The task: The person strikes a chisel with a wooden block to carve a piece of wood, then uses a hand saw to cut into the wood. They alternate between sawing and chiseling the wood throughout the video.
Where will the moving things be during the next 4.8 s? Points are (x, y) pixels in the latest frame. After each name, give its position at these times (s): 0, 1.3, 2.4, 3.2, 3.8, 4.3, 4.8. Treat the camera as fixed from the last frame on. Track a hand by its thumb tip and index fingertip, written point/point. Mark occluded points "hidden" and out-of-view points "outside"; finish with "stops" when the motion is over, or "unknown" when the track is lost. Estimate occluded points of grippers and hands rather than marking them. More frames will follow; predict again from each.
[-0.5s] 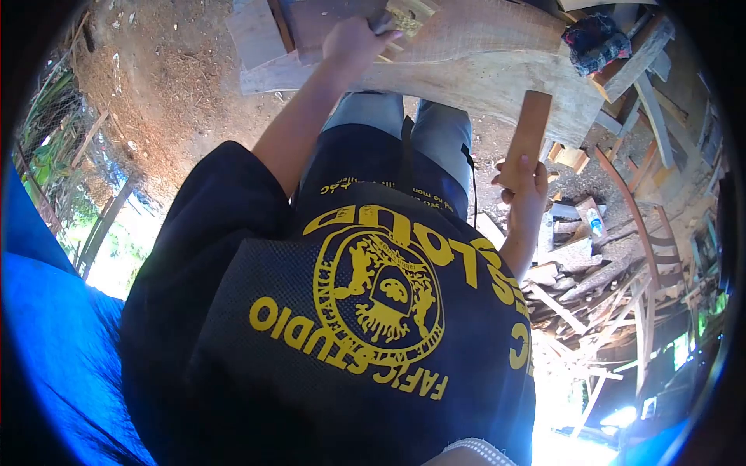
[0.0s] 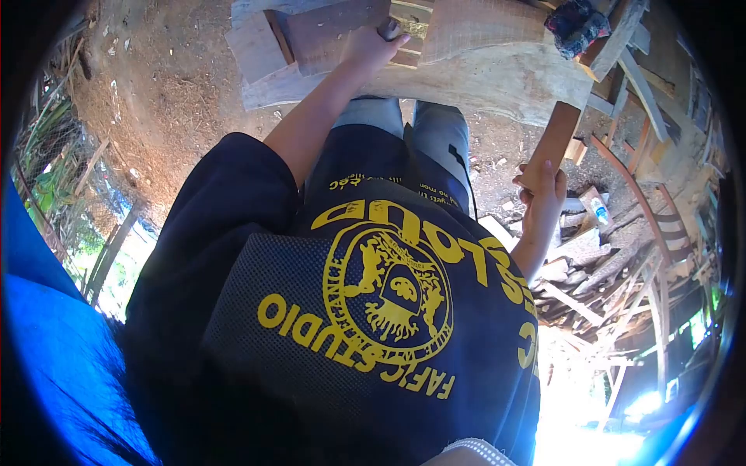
wooden striking block: (550, 146) (540, 159) (557, 162) (564, 163) (567, 147) (592, 157) (600, 207)
chisel with dark handle: (385, 31) (391, 15) (486, 88) (489, 66) (486, 64) (477, 66) (463, 66)
left hand: (409, 39)/(379, 42) (424, 33)/(396, 15) (524, 139)/(527, 122) (532, 105)/(535, 91) (527, 97)/(529, 84) (508, 97)/(509, 85) (492, 97)/(495, 87)
right hand: (549, 160)/(540, 161) (534, 175)/(530, 176) (552, 177)/(546, 178) (561, 177)/(554, 176) (566, 159)/(558, 160) (592, 171)/(585, 169) (593, 201)/(582, 190)

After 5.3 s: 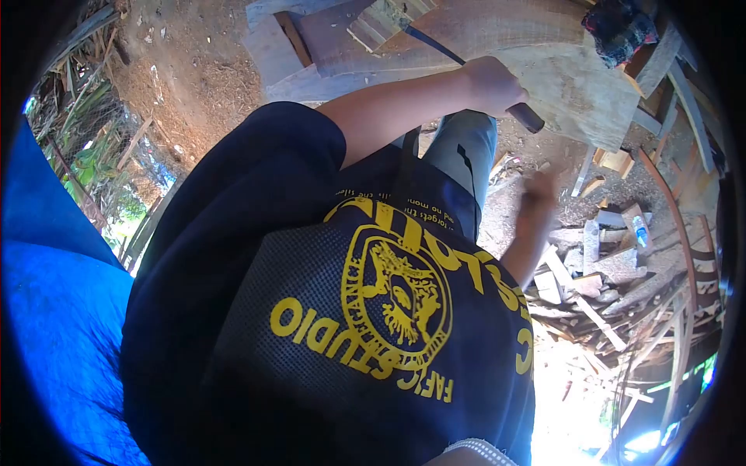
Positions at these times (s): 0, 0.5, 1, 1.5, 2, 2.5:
wooden striking block: (540, 196) (572, 236) (541, 205) (535, 200) (531, 195) (528, 188)
chisel with dark handle: (476, 71) (384, 54) (331, 37) (370, 10) (376, 7) (384, 19)
notched wooden workpiece: (388, 17) (388, 17) (392, 16) (375, 28) stops
left hand: (502, 108)/(504, 99) (435, 53)/(423, 33) (394, 27)/(370, 5) (404, 34)/(370, 11) (401, 29)/(370, 10) (398, 28)/(377, 16)
right hand: (553, 191)/(544, 190) (575, 240)/(566, 227) (542, 213)/(531, 206) (532, 209)/(524, 204) (528, 204)/(520, 200) (525, 197)/(518, 194)

